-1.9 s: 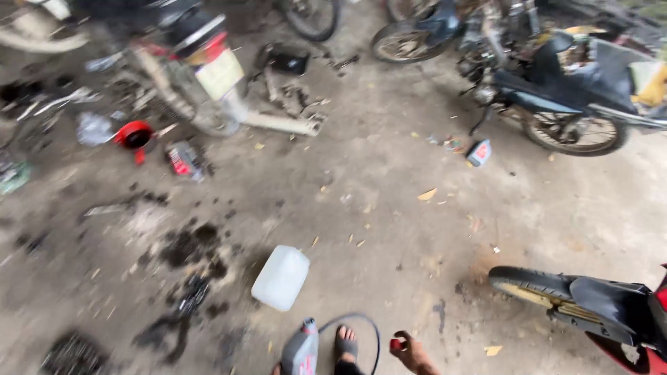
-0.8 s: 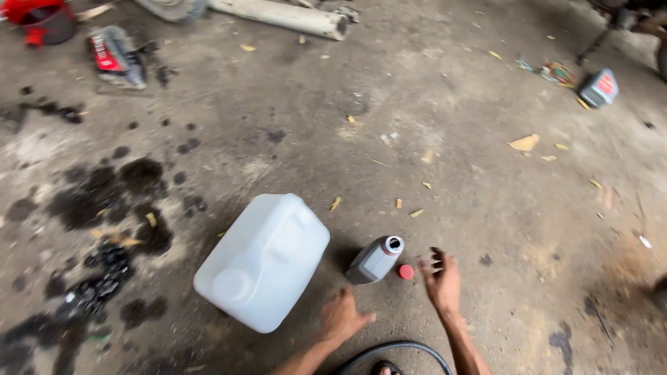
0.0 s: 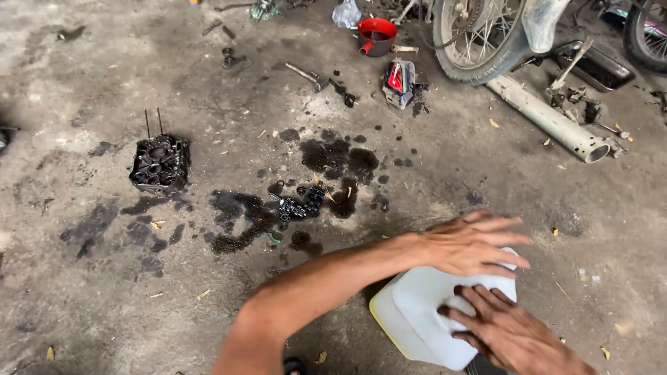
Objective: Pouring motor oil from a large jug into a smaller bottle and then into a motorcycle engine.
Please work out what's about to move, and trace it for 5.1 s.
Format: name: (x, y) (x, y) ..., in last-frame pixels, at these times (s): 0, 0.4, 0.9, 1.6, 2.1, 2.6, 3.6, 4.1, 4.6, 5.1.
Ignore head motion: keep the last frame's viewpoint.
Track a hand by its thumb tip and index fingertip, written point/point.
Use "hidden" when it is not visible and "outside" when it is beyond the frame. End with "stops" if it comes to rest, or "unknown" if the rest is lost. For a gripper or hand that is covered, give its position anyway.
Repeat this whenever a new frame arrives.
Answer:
large white plastic jug: (443, 307) (443, 303) (448, 298) (434, 305) (430, 321) (449, 311) (453, 242) (448, 226) (446, 218) (440, 212)
small grey oil bottle: (539, 367) (539, 367) (539, 367) (539, 367) (539, 367) (539, 367) (524, 367) (527, 363) (522, 359) (512, 356)
white jug cap: (459, 310) (455, 306) (452, 303) (474, 308) outside outside hidden hidden hidden hidden
left hand: (503, 281)/(524, 269) (513, 292)/(521, 267) (514, 269)/(487, 267) (484, 265)/(489, 283) (451, 282)/(462, 272) (474, 298)/(483, 279) (528, 305)/(526, 279) (544, 317)/(541, 299) (546, 323)/(547, 309) (535, 324)/(538, 310)
right hand: (460, 341)/(440, 311) (453, 343)/(460, 306) (485, 356)/(458, 335) outside/(444, 350) (432, 369)/(456, 336) outside outside/(523, 344) outside/(522, 337) outside/(516, 336) outside/(508, 335)

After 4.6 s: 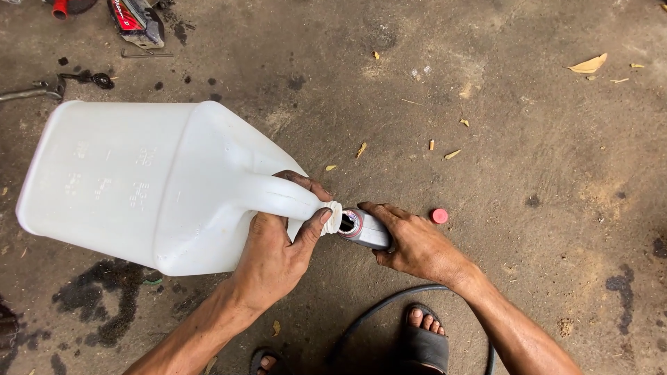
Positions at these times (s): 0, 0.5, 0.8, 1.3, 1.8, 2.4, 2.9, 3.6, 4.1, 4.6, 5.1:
large white plastic jug: (167, 187) (164, 182) (161, 180) (166, 178) (165, 177) stops

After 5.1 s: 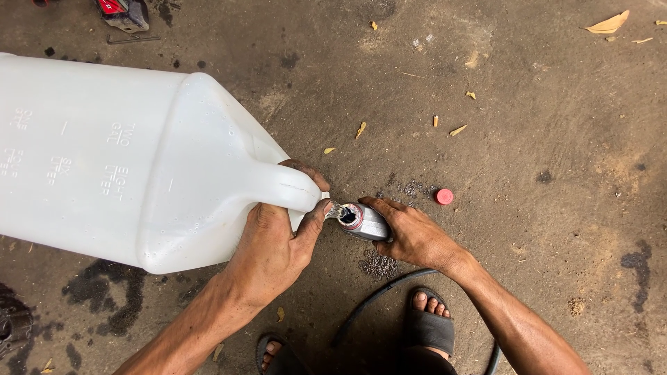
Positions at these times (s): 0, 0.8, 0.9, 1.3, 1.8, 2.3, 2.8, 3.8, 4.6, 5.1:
left hand: (322, 199)/(316, 182) (323, 197)/(318, 178) (323, 198)/(317, 177) (329, 196)/(316, 176) (325, 195)/(316, 175) (335, 191)/(311, 177) (335, 193)/(309, 180) (321, 195)/(315, 176) stops
right hand: (380, 246)/(361, 201) (382, 245)/(363, 201) (382, 245)/(363, 201) (382, 245)/(363, 201) (381, 245)/(363, 201) (382, 245)/(363, 202) (383, 246)/(364, 203) (362, 249)/(364, 201) (359, 253)/(370, 210) (362, 254)/(372, 210)

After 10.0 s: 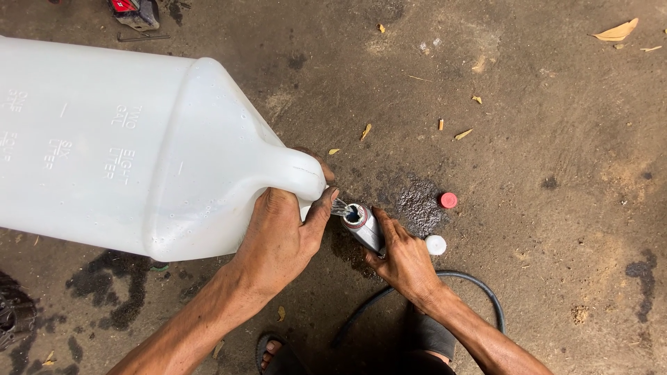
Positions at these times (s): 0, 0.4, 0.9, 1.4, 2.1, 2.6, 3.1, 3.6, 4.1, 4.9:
large white plastic jug: (139, 152) (233, 168) (271, 140) (267, 132) stops
small grey oil bottle: (363, 228) (377, 212) (400, 167) (400, 172) (404, 174) (404, 174) (404, 174) (404, 174) (413, 172) (416, 157)
red bottle cap: (448, 200) (448, 200) (448, 200) (448, 200) (451, 197) (400, 151) (407, 147) (406, 150) (412, 147) hidden
left hand: (333, 186)/(315, 174) (267, 134)/(249, 114) (203, 89)/(236, 76) (250, 158)/(258, 158) (345, 282)/(345, 272) (376, 257)/(376, 240) (363, 258)/(363, 245) (363, 262)/(361, 248) (429, 187)/(390, 153) (422, 173)/(403, 152)
right hand: (368, 251)/(376, 205) (372, 237)/(386, 192) (404, 182)/(423, 145) (403, 195)/(428, 150) (447, 204)/(452, 186) (413, 156)/(391, 147) (409, 165)/(390, 128) (422, 163)/(396, 126) (406, 162)/(407, 147) (428, 143)/(442, 135)

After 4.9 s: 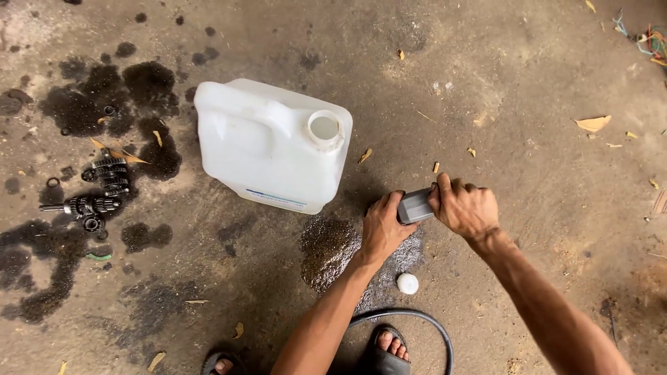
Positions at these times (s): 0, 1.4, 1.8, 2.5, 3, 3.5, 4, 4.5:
large white plastic jug: (273, 144) (288, 164) (281, 166) (281, 162) (282, 168) (283, 166) (281, 163) (281, 160)
small grey oil bottle: (415, 205) (394, 218) stops
white jug cap: (407, 283) (312, 140) (325, 137) (334, 127) (331, 134) stops
left hand: (417, 223)/(404, 197) (269, 68)/(257, 54) (268, 71)/(260, 58) (262, 68)/(256, 60) (263, 69)/(259, 61) (269, 64)/(260, 62) (264, 64)/(261, 55) (267, 64)/(264, 56)
right hand: (431, 196)/(446, 191) (324, 159)/(301, 133) (335, 156)/(317, 113) (317, 147)/(342, 114) (313, 158)/(331, 108) (333, 152)/(327, 123) (339, 146)/(342, 122) (339, 146)/(341, 123)

